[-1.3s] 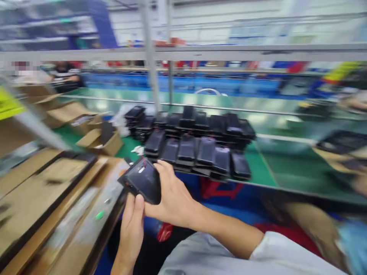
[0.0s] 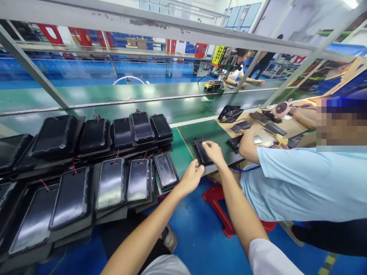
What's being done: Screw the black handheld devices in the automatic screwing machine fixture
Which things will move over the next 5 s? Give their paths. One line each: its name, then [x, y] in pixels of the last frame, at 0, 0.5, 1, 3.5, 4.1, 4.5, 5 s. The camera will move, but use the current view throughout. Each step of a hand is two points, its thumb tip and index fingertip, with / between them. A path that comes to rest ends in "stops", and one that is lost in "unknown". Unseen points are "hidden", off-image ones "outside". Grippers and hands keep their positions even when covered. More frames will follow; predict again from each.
black handheld device: [165, 170] [166, 170] [173, 179] hidden hidden hidden hidden
black foam sheet: hidden [168, 189] [159, 180] hidden hidden hidden hidden
left hand: [205, 165]/[200, 160] [167, 227]/[168, 214] [160, 225]/[153, 203] unknown
right hand: [200, 143]/[199, 146] [166, 167]/[172, 170] [174, 177]/[174, 174] unknown

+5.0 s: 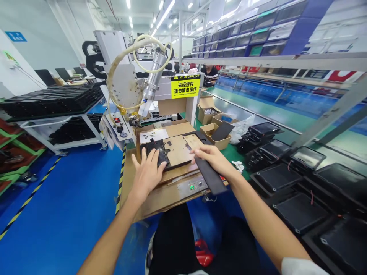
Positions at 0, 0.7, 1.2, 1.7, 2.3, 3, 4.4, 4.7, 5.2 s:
black handheld device: [156, 153] [156, 153] [152, 138] stops
black foam sheet: [210, 175] [229, 228] [229, 228] [229, 228] [213, 274] [229, 272] [268, 267] [279, 254] outside
left hand: [163, 161]/[160, 151] [161, 153]/[160, 150] [169, 209]/[172, 203] [195, 245]/[197, 242] [192, 243]/[186, 225] [212, 251]/[207, 242] [221, 237]/[215, 219] [219, 231]/[209, 210] [240, 245]/[230, 229]
right hand: [194, 150]/[190, 154] [215, 193]/[212, 193] [203, 201]/[204, 206] [204, 206]/[203, 211] [210, 221]/[201, 230] [220, 228]/[217, 237] unknown

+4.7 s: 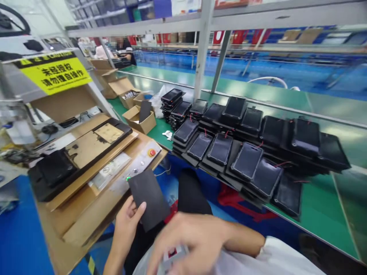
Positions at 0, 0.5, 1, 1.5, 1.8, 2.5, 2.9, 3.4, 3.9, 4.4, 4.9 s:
black handheld device: [54, 168] [54, 168] [54, 168] [54, 168] [54, 168] [54, 168] [54, 168] [54, 168] [54, 168] [47, 170] [58, 161]
black foam sheet: [149, 199] [170, 193] [155, 187] [134, 195] [124, 199] [125, 210] [134, 205] [136, 204] [142, 203] [145, 207] [133, 190]
left hand: [145, 203]/[141, 190] [162, 199]/[160, 191] [146, 200]/[149, 197] [131, 205]/[136, 201] [117, 210]/[124, 205] [108, 208]/[112, 201] [91, 204]/[93, 196] [94, 204]/[95, 196] [80, 193]/[78, 186] [69, 159]/[40, 167] [74, 167]/[38, 167]
right hand: outside [166, 189]/[164, 184] [169, 179]/[166, 175] [155, 182]/[153, 175] [147, 181]/[148, 173] [149, 190]/[148, 186] [154, 188]/[152, 185] [154, 189]/[153, 187] [158, 189]/[156, 187] [156, 188]/[153, 185] [142, 179]/[139, 172]

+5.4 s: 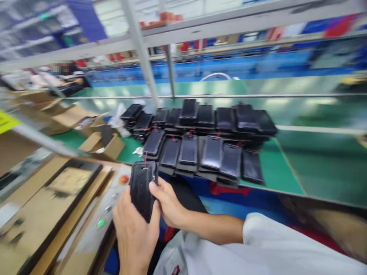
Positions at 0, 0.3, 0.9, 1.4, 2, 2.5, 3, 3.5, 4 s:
black handheld device: [143, 189] [231, 178] [301, 201] [316, 170] [310, 165] [312, 166] [312, 166] hidden hidden
black foam sheet: [157, 177] [205, 159] [274, 178] [315, 190] hidden hidden hidden hidden hidden
black handheld device: [252, 166] [252, 166] [252, 166] [252, 166] [252, 166] [261, 164] [240, 177] [65, 264] outside
black foam sheet: hidden hidden hidden hidden hidden hidden [246, 198] [88, 239] [2, 243]
left hand: [153, 202]/[126, 186] [210, 208]/[203, 169] [250, 208]/[258, 184] unknown
right hand: [150, 184]/[144, 180] [232, 173]/[220, 159] [332, 212]/[296, 177] [331, 163]/[320, 162] [305, 157]/[302, 158] [264, 160]/[263, 167] [260, 165]/[245, 153] [46, 222]/[42, 211] outside

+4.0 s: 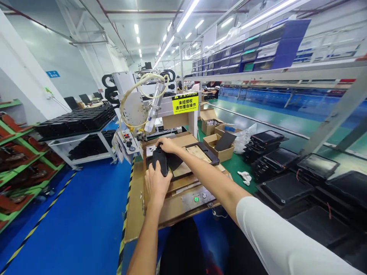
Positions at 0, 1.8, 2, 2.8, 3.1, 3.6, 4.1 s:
black handheld device: [160, 161] [156, 165] [154, 166] [155, 166] [160, 168] [170, 167] [170, 167]
black foam sheet: [174, 160] [171, 157] [173, 157] [183, 158] [213, 184] [242, 238] [242, 238]
left hand: [167, 171]/[158, 161] [165, 186]/[166, 172] [164, 188]/[165, 172] [164, 188]/[164, 171] [166, 188]/[165, 172] [171, 196]/[167, 181] [180, 256]/[187, 244]
right hand: [162, 146]/[156, 147] [157, 153]/[159, 154] unknown

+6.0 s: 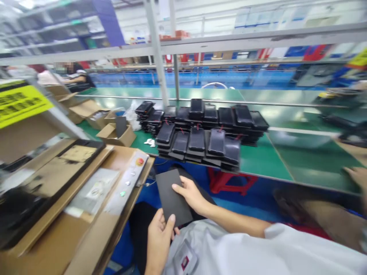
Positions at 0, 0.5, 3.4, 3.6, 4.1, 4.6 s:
black foam sheet: [174, 198] [170, 199] [259, 159] [254, 153] hidden hidden
left hand: [178, 210]/[177, 209] [170, 209]/[169, 210] [174, 199]/[176, 201] [178, 197]/[179, 199] [152, 219]/[154, 217] [83, 240]/[88, 231]
right hand: [176, 185]/[173, 181] [169, 193]/[167, 189] [260, 149]/[261, 152] [203, 154]/[201, 157] [147, 194]/[147, 199] [147, 199]/[147, 204]

